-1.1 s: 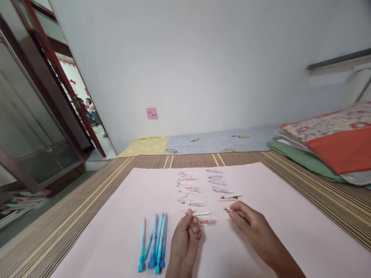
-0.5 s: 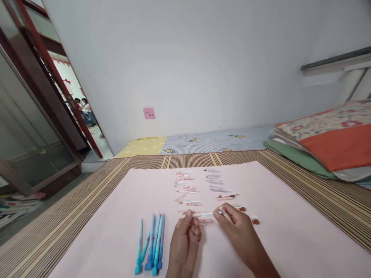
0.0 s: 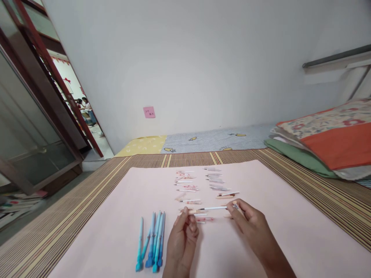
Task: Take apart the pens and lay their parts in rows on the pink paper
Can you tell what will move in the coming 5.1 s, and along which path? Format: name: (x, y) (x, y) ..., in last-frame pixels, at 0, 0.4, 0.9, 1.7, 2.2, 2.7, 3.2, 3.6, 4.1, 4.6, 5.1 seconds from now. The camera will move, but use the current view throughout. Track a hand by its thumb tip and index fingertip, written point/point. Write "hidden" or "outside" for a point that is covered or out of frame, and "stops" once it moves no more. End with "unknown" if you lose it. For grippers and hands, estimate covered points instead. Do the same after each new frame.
white pen refill: (213, 208) (247, 219) (270, 238) (270, 241) (265, 238) stops
peach pen barrel with brown end: (253, 221) (253, 221) (271, 230) (312, 251) (301, 251) (313, 259) (330, 262) (330, 262) (330, 262) (321, 256) (316, 252)
peach pen front section: (188, 211) (208, 219) (246, 232) (252, 235) (253, 231) stops
small white pen plug: (235, 206) (272, 214) hidden hidden hidden hidden hidden hidden hidden hidden hidden
left hand: (188, 208)/(189, 213) (210, 221)/(207, 223) (257, 236)/(254, 233) (258, 243)/(264, 239) (253, 239)/(263, 240) (245, 245)/(258, 240) unknown
right hand: (228, 204)/(235, 219) (261, 211)/(268, 226) (284, 237)/(295, 248) (289, 242)/(287, 249) (282, 241)/(282, 249) (281, 243)/(280, 252) (274, 249)/(273, 258) (284, 255)/(278, 263) (275, 258)/(275, 260) (282, 249)/(276, 250) (290, 243)/(285, 248)

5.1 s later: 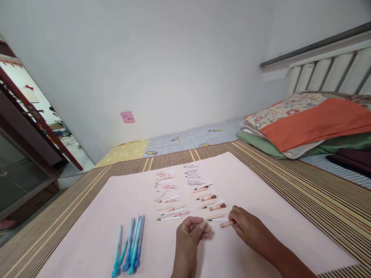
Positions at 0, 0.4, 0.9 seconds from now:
peach pen barrel with brown end: (228, 224) (230, 218) (217, 221)
peach pen front section: (213, 218) (212, 218) (201, 222)
right hand: (237, 221)/(233, 226) (236, 219)/(233, 222) (219, 222)/(220, 227)

